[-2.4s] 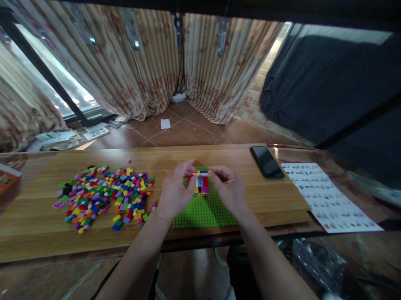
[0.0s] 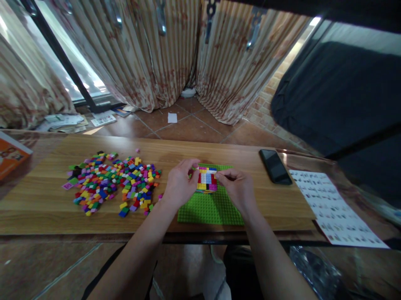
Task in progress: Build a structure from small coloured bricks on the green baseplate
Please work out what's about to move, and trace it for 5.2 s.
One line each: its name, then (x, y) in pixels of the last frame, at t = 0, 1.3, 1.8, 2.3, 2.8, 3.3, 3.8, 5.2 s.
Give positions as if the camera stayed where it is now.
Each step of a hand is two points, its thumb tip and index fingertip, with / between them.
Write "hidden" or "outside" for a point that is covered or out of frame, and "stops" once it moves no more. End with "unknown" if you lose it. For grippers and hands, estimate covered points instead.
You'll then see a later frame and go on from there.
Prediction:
left hand: (197, 171)/(201, 164) (196, 171)/(201, 165) (195, 171)/(200, 165) (145, 166)/(148, 165) (135, 164)/(136, 157) (138, 164)/(139, 163) (144, 158)/(145, 157) (205, 181)/(210, 172)
right hand: (216, 174)/(215, 177) (222, 165)/(218, 173) (213, 172)/(215, 173) (217, 167)/(216, 173) (216, 168)/(215, 172) (216, 167)/(215, 172) stops

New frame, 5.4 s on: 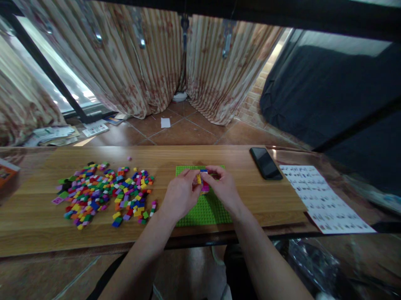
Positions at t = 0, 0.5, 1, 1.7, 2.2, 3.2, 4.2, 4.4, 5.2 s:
left hand: (198, 184)/(202, 176) (199, 183)/(202, 175) (200, 183)/(203, 175) (197, 184)/(204, 175) (197, 183)/(203, 174) (195, 182)/(201, 174) (194, 181)/(200, 175) (191, 180)/(196, 172) (190, 181)/(196, 173)

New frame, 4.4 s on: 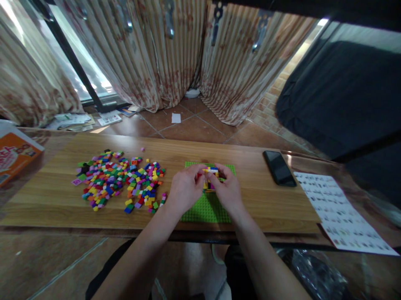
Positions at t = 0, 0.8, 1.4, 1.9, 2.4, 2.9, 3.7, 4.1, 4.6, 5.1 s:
left hand: (203, 176)/(208, 169) (201, 176)/(208, 169) (188, 167)/(192, 162) (154, 153)/(154, 147) (133, 152)/(133, 146) (125, 154)/(126, 148) (116, 153)/(117, 146) (88, 151)/(89, 145) (88, 150)/(89, 146) (106, 150)/(104, 146)
right hand: (209, 173)/(213, 164) (207, 173)/(210, 167) (232, 162)/(228, 164) (181, 191)/(175, 192) (160, 199)/(155, 198) (151, 200)/(146, 196) (136, 214)/(135, 207) (147, 200)/(147, 186) (137, 210)/(135, 207) (134, 212)/(135, 208)

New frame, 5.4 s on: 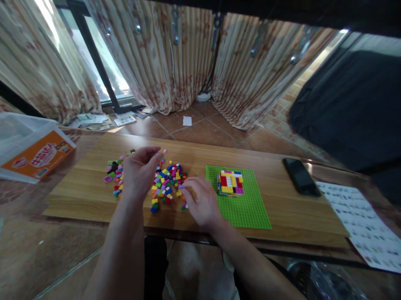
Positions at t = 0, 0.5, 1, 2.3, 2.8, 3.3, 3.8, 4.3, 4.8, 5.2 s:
small lavender brick: hidden (226, 174) (240, 176) (238, 175) (238, 176) (239, 175) (239, 175) (238, 176) stops
left hand: (166, 154)/(163, 150) (227, 174)/(229, 176) (224, 172)/(225, 170) (229, 177)/(233, 175) (229, 177)/(234, 174) (234, 175)/(237, 175) (234, 174)/(239, 176) (230, 173)/(236, 175) (229, 175)/(236, 175) (209, 163)/(212, 161)
right hand: (183, 189)/(181, 190) (228, 176)/(223, 175) (245, 176)/(239, 176) (243, 175)/(236, 180) (242, 175)/(235, 178) (242, 175)/(235, 176) (240, 176)/(235, 174) (237, 173)/(234, 169) (235, 173)/(233, 170) (259, 167)/(252, 167)

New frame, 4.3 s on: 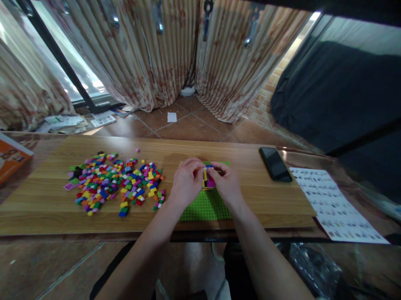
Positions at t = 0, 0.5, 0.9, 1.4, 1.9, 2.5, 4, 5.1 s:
left hand: (201, 169)/(207, 170) (200, 170)/(207, 170) (178, 160)/(181, 158) (144, 154)/(147, 150) (138, 155)/(142, 152) (139, 156)/(143, 152) (206, 172)/(204, 168) (194, 174)/(197, 169)
right hand: (208, 168)/(208, 164) (207, 168)/(207, 165) (226, 160)/(222, 160) (162, 207)/(154, 206) (166, 198)/(161, 199) (161, 197)/(157, 193) (216, 172)/(210, 172) (213, 174)/(205, 173)

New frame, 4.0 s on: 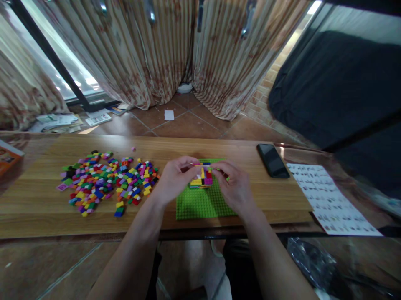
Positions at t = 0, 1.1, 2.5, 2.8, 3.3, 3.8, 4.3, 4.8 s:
left hand: (202, 169)/(201, 166) (191, 172)/(194, 167) (191, 172)/(193, 167) (191, 172)/(193, 167) (186, 169)/(188, 165) (157, 162)/(160, 157) (105, 168)/(108, 165) (138, 174)/(142, 173)
right hand: (213, 170)/(207, 170) (210, 171)/(202, 171) (207, 167)/(207, 162) (205, 167)/(206, 163) (215, 159)/(212, 163) (210, 165)/(205, 168) (193, 174)/(189, 174) (183, 180)/(177, 180)

